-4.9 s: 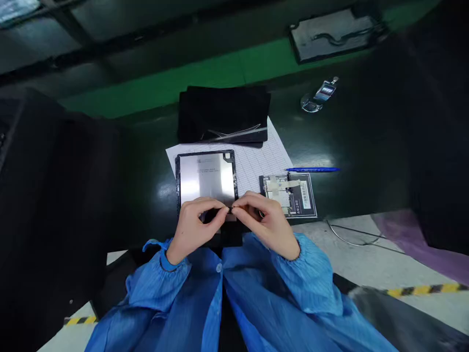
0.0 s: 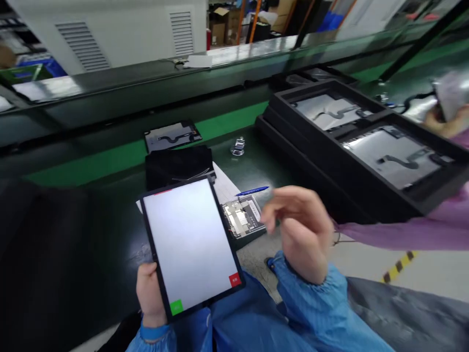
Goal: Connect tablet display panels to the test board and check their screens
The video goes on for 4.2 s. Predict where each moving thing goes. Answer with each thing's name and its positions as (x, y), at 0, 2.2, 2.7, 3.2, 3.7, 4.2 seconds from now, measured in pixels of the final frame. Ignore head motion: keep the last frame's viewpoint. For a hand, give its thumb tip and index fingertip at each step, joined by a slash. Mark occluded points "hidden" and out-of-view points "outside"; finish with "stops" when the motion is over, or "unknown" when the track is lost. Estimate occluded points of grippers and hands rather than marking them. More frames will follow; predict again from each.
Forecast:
tablet display panel: (192, 246) (203, 250) (212, 261) (219, 256) (220, 254) (212, 256)
left hand: (158, 263)/(162, 265) (169, 269)/(174, 268) (174, 256)/(175, 257) (173, 248)/(180, 232) (165, 251)/(170, 236) (171, 249)/(170, 244)
right hand: (281, 220)/(273, 194) (211, 207)/(203, 192) (232, 176)/(209, 174) (229, 173)/(210, 177) (227, 174)/(208, 178) (229, 179)/(211, 175)

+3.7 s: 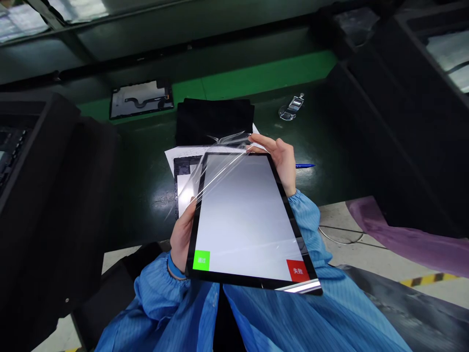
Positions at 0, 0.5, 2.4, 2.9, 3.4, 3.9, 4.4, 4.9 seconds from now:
tablet display panel: (247, 219) (241, 218) (177, 194) (178, 193) (193, 222) (190, 213) stops
orange flex cable: hidden hidden (238, 191) (238, 191) (239, 177) (234, 196) (228, 199) (225, 200)
left hand: (191, 202)/(198, 190) (197, 202)/(198, 197) (145, 207)/(150, 197) (153, 208)/(146, 196) (175, 207)/(188, 198) (166, 199)/(176, 181) (213, 207)/(221, 207) (218, 206)/(218, 210)
right hand: (277, 136)/(249, 137) (283, 140)/(258, 133) (279, 176)/(272, 174) (262, 189)/(254, 183) (218, 194)/(208, 196) (237, 208)/(228, 199) (225, 204)/(221, 200) (223, 205)/(224, 206)

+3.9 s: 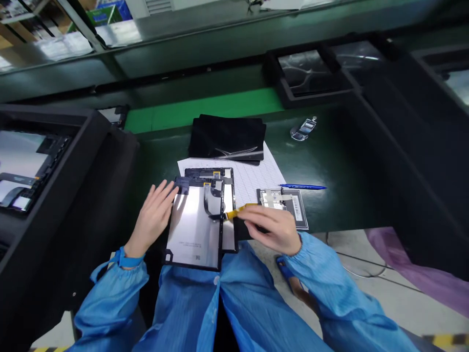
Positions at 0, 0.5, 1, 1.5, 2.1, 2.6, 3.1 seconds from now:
tablet display panel: (196, 223) (197, 222) (197, 224) (196, 224) (162, 182) (140, 100) (135, 102)
orange flex cable: (240, 210) (234, 213) (231, 214) (224, 204) stops
black foam tray with two screens: (331, 65) (331, 65) (331, 65) (331, 65) (331, 65) (331, 65) (259, 55)
left hand: (174, 207)/(185, 191) (218, 219)/(226, 220) (224, 219)/(223, 223) (195, 265)/(205, 236) (142, 231)/(143, 223) (159, 226)/(170, 216) (163, 224)/(171, 216)
right hand: (243, 223)/(234, 214) (230, 218)/(227, 214) (228, 219)/(229, 220) (224, 182)/(220, 178) (202, 139)/(203, 138) (170, 89)/(175, 87) (294, 101)/(293, 97)

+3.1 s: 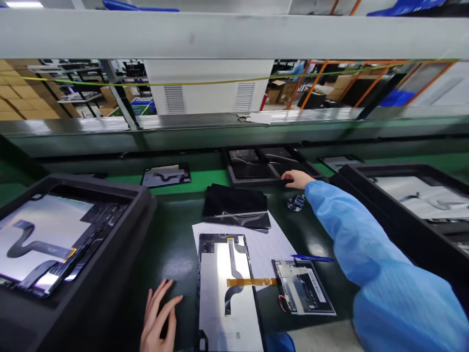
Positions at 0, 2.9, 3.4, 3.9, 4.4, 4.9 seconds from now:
tablet display panel: (229, 293) (229, 293) (224, 285) (223, 289) (191, 310) (207, 301)
orange flex cable: (252, 282) (252, 282) (252, 282) (252, 282) (250, 284) (309, 280)
black foam tray with two screens: (265, 163) (106, 246) stops
left hand: (171, 309)/(183, 297) outside unknown
right hand: (284, 182)/(282, 178) (255, 275)/(249, 261) (244, 253)/(239, 242) (230, 248)/(228, 236) (257, 296)/(255, 282) (301, 292)/(291, 282)

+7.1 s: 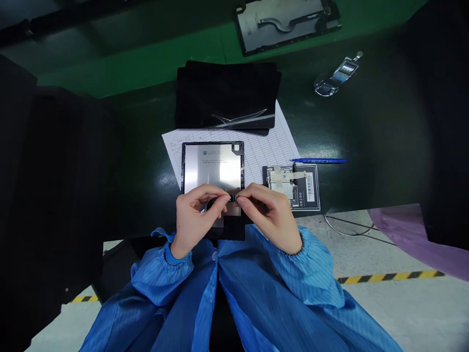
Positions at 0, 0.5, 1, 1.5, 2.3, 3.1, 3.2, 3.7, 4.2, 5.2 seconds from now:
orange flex cable: (239, 198) (239, 202) (239, 202) (250, 194) stops
left hand: (228, 195)/(228, 199) (233, 201)/(230, 204) (234, 198)/(231, 205) (233, 198)/(230, 205) (236, 210)/(233, 213) (236, 208)/(233, 210) (236, 209)/(233, 211) (237, 210)/(233, 211) (236, 207)/(233, 211) (240, 209)/(234, 213)
right hand: (238, 197)/(236, 207) (237, 200)/(235, 212) (236, 200)/(235, 209) (273, 213)/(259, 220) (239, 209)/(241, 218) (239, 208)/(240, 216) (239, 208)/(240, 216) (238, 209)/(238, 216) (238, 208)/(238, 215) (238, 206)/(239, 219)

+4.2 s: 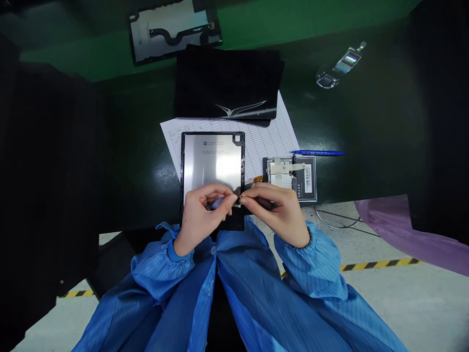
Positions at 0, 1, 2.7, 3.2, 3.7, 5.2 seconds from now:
tablet display panel: (213, 180) (213, 179) hidden hidden hidden (222, 186)
right hand: (240, 197)/(240, 204) (241, 195)/(241, 208) (305, 164)/(295, 161) (301, 163)/(291, 159) (294, 176)/(288, 163) (239, 201)/(244, 204)

